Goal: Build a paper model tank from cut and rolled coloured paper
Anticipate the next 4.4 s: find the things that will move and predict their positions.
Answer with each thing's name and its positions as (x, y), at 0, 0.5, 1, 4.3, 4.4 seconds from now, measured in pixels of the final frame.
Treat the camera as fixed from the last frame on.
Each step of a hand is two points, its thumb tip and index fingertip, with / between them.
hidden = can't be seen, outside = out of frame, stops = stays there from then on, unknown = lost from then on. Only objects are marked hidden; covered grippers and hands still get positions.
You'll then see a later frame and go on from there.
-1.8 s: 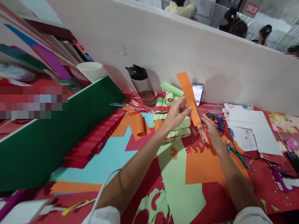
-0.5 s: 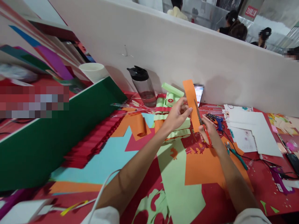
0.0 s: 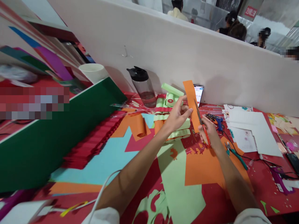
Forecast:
orange paper strip: (192, 105) (193, 107) (193, 108) (200, 124) (200, 125)
left hand: (196, 109)/(193, 99) (198, 111)/(194, 100) (195, 107)/(191, 103) (202, 115)/(198, 105) (202, 115)/(197, 105)

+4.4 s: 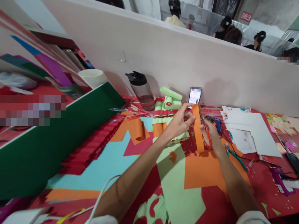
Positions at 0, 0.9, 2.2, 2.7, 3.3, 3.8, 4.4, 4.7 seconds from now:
orange paper strip: (198, 127) (182, 116) (200, 139) (201, 137) (199, 136) (199, 137) stops
red-handled scissors: (204, 124) (224, 133) (236, 149) stops
left hand: (199, 117)/(195, 108) (180, 105)/(176, 108) (200, 125)/(200, 126) (203, 123)/(202, 125) (201, 121)/(201, 124) (202, 123)/(201, 126) (202, 125)/(198, 129) (203, 123)/(201, 125)
right hand: (195, 125)/(195, 125) (224, 140)/(223, 136) (200, 128)/(202, 128) (204, 124)/(201, 125) (202, 123)/(202, 123) (201, 124)/(202, 124) (201, 126)/(201, 128) (203, 122)/(203, 125)

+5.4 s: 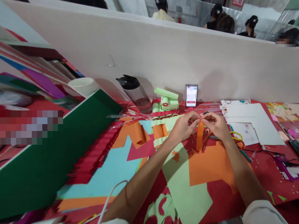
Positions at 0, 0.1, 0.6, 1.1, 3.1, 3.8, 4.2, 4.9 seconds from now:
orange paper strip: (200, 135) (200, 135) (200, 135) (200, 135) (200, 141) stops
creased red paper strip: hidden hidden hidden hidden hidden hidden (93, 121) (186, 124)
left hand: (200, 120)/(200, 121) (200, 120)/(200, 121) (199, 120)/(200, 121) (201, 121)/(202, 120) (121, 136)/(111, 138) (120, 134)/(106, 137) (107, 124)/(83, 124) (180, 119)/(186, 113)
right hand: (202, 120)/(202, 120) (202, 120)/(202, 120) (201, 120)/(202, 120) (202, 120)/(204, 119) (201, 129)/(198, 128) (201, 129)/(199, 130) (202, 128)/(200, 129) (209, 133)/(197, 130)

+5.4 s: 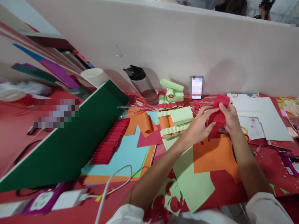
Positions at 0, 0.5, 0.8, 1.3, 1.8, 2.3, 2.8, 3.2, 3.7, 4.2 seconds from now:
creased red paper strip: (218, 112) (229, 122) (231, 124) (231, 127) (219, 113) (219, 112) (217, 108) (224, 111) (221, 113) (223, 110)
left hand: (216, 123)/(219, 110) (220, 136)/(226, 134) (221, 147)/(225, 146) (217, 153)/(223, 152) (219, 136)/(222, 137) (219, 124)/(221, 118) (211, 123)/(214, 118) (215, 130)/(219, 124) (215, 132)/(218, 126) (214, 133)/(217, 125)
right hand: (219, 103)/(216, 104) (240, 96)/(235, 100) (246, 97)/(243, 98) (249, 99)/(249, 97) (226, 102)/(232, 93) (231, 99)/(229, 95) (227, 101)/(232, 92) (235, 100)/(241, 91) (231, 101)/(234, 96) (231, 101)/(234, 96)

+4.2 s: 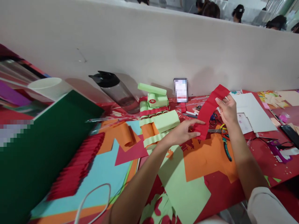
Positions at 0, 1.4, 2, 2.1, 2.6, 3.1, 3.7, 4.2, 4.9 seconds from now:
orange paper strip: (195, 143) (195, 143) (195, 143) (195, 143) (195, 143) (198, 149) (197, 147) hidden hidden
creased red paper strip: (209, 109) (192, 115) (194, 118) (194, 118) (197, 115) (199, 114) (200, 119) (193, 128) (193, 124)
left hand: (203, 133)/(206, 125) (193, 117)/(196, 116) (194, 123)/(193, 115) (194, 123)/(195, 115) (195, 138)/(192, 135) (196, 141)/(195, 131) (196, 142)/(194, 131) (189, 142)/(186, 144) (195, 144)/(190, 140)
right hand: (215, 98)/(219, 93) (196, 115)/(196, 113) (200, 118)/(199, 115) (199, 122)/(196, 114) (204, 121)/(196, 110) (204, 119)/(200, 122) (205, 128)/(201, 125) (205, 142)/(201, 138) (203, 145)/(200, 138)

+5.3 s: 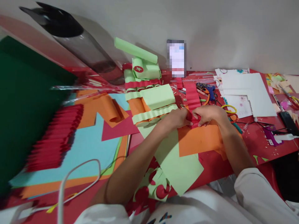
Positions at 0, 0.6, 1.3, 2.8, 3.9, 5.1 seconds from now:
red-handled scissors: (222, 114) (222, 114) (222, 114) hidden (165, 94) (169, 94)
creased red paper strip: (192, 101) (194, 100) (194, 93) (154, 58) (157, 61) (152, 60)
left hand: (191, 124)/(187, 121) (196, 116)/(191, 113) (199, 103)/(197, 92) (156, 66)/(148, 72) (158, 69)/(153, 66) (158, 64)/(148, 68)
right hand: (200, 128)/(198, 119) (201, 119)/(201, 112) (204, 98)/(206, 93) unknown

